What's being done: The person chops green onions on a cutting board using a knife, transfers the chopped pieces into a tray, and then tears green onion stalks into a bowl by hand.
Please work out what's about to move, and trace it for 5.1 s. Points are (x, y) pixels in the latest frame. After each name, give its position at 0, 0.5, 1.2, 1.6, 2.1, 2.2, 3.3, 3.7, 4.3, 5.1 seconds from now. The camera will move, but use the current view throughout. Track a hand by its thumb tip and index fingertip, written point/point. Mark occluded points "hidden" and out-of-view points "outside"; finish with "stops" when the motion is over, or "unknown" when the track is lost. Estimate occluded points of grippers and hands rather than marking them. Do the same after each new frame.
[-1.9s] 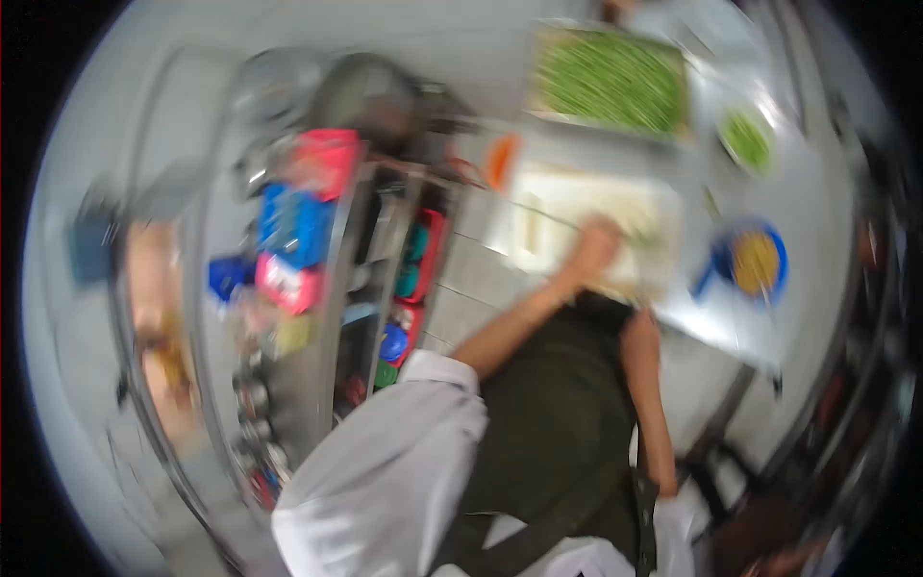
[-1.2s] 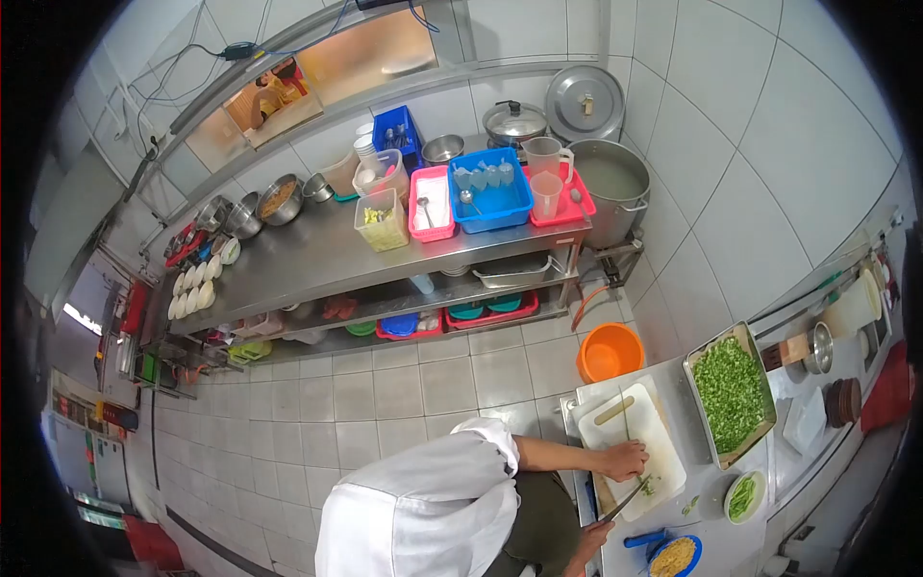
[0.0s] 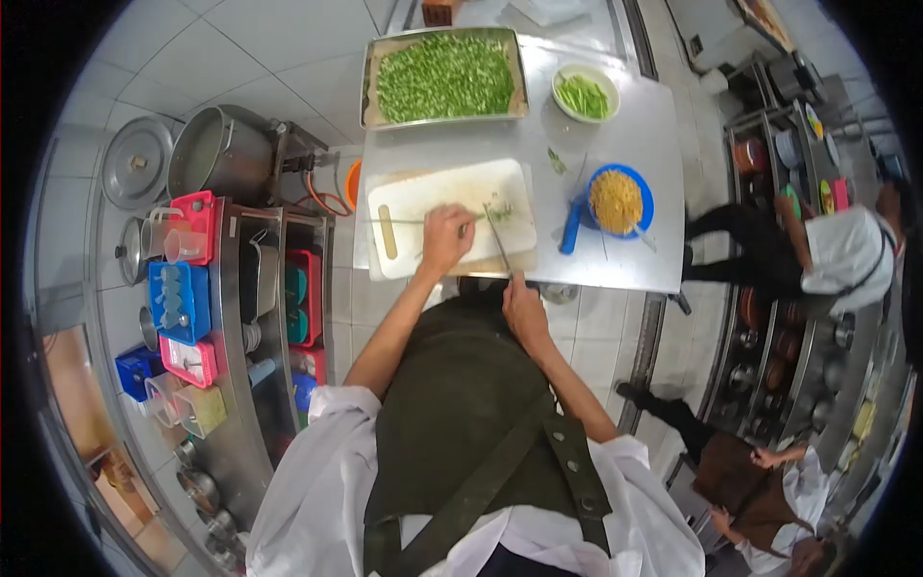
long green onion stalk: (420, 222) (429, 221) (440, 214) (435, 220) (431, 221) (426, 222) (419, 223) (415, 226) (396, 227) (412, 222)
left hand: (470, 222)/(474, 217) (476, 221)/(480, 215) (483, 215)/(481, 213) (476, 219)/(475, 223) (472, 221)/(473, 221) (471, 216)/(474, 217) (479, 215)/(479, 212) (472, 218)/(473, 216) (443, 221)/(446, 221) (468, 211)/(468, 208)
right hand: (509, 286)/(516, 281) (505, 290)/(516, 275) (502, 278)/(509, 279) (507, 279)/(515, 279) (510, 282)/(516, 281) (510, 284)/(514, 276) (508, 285)/(512, 278) (506, 281)/(507, 270) (501, 268)/(509, 258) (508, 273)/(514, 254)

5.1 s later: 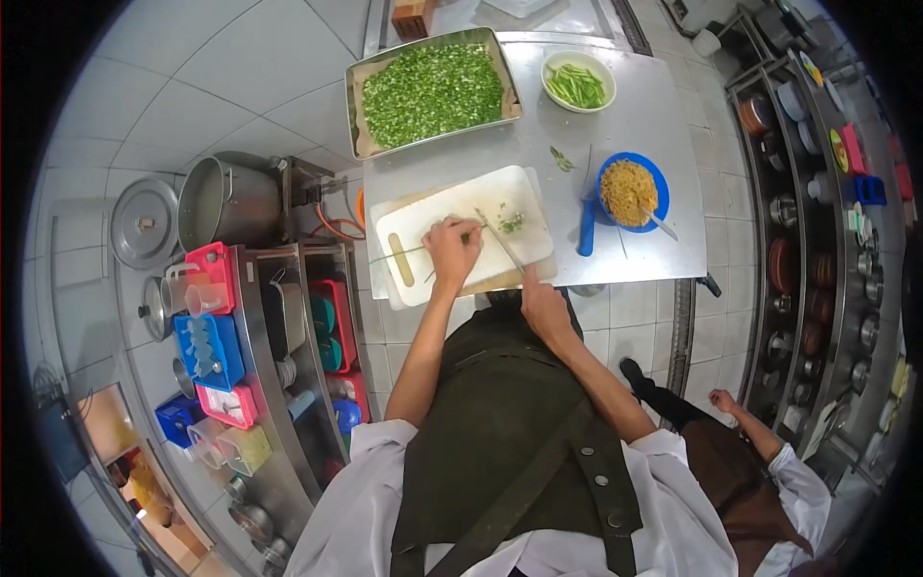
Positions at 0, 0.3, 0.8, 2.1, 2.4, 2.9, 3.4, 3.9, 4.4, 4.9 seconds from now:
right hand: (529, 284)/(532, 264) (528, 289)/(531, 269) (527, 286)/(530, 283) (527, 279)/(530, 262) (523, 278)/(525, 265) (526, 282)/(527, 269) (529, 279)/(531, 278) stops

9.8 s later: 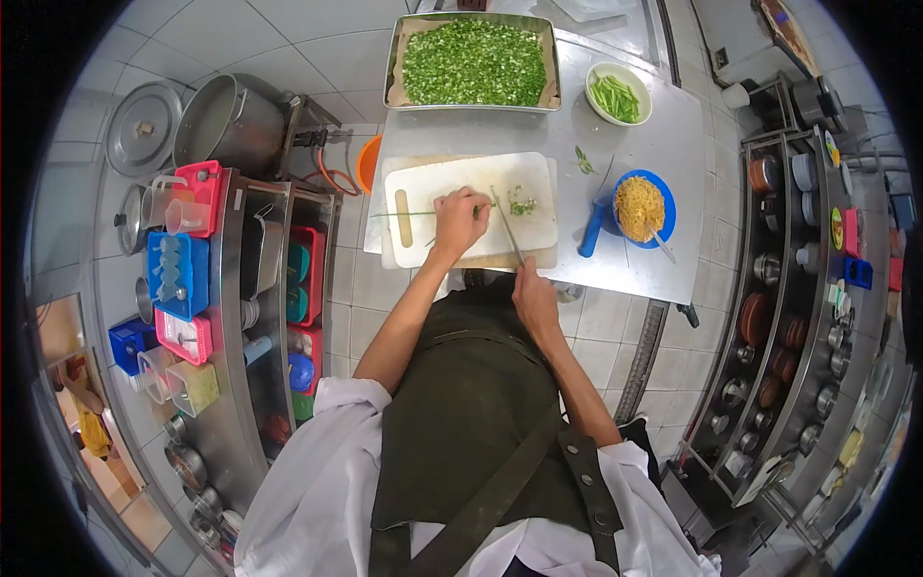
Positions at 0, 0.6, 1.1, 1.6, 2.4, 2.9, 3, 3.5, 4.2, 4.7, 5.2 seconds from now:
right hand: (521, 268)/(528, 266) (524, 278)/(528, 268) (525, 288)/(530, 277) (520, 281)/(524, 273) (515, 275)/(520, 273) (519, 270)/(521, 269) (523, 268)/(530, 264) (521, 267)/(525, 265) (522, 262)/(530, 264) (522, 264)/(530, 265) (526, 269)/(529, 261)

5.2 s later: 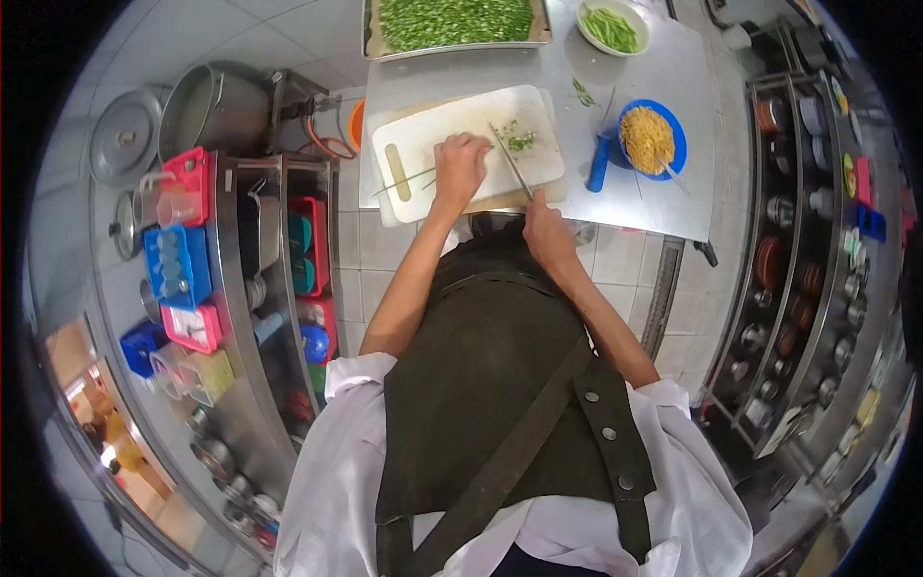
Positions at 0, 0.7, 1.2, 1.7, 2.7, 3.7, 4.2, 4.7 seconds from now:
long green onion stalk: (431, 169) (483, 167) (478, 165) (487, 162) (392, 247) (416, 274) (428, 287) hidden
right hand: (534, 209)/(537, 201) (532, 216)/(534, 205) (540, 227)/(542, 213) (534, 219)/(535, 203) (523, 198)/(526, 179) unknown

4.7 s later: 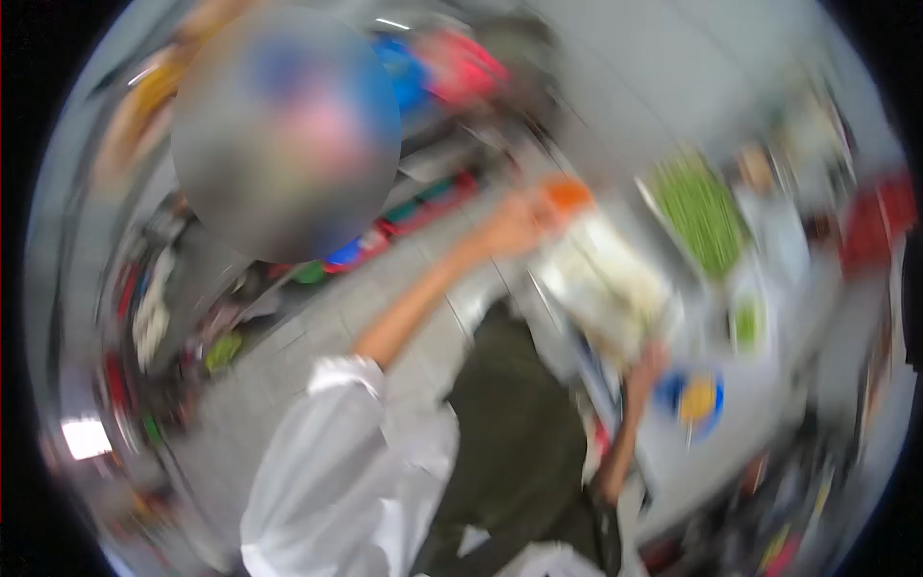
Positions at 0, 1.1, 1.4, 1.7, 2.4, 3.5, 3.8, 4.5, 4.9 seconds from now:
chef's knife with steel blade: hidden (630, 332) (632, 336) (631, 339) (622, 339) (625, 341) (619, 341) (623, 342) (612, 344)
left hand: (552, 228)/(549, 222) (628, 306)/(633, 308) stops
right hand: (635, 347)/(647, 334) (619, 357)/(622, 360) (615, 363)/(622, 362) (611, 365)/(615, 363) (602, 370)/(608, 367) (608, 366)/(609, 367) (599, 368)/(604, 367) (605, 366)/(608, 366) (590, 373)/(595, 372)

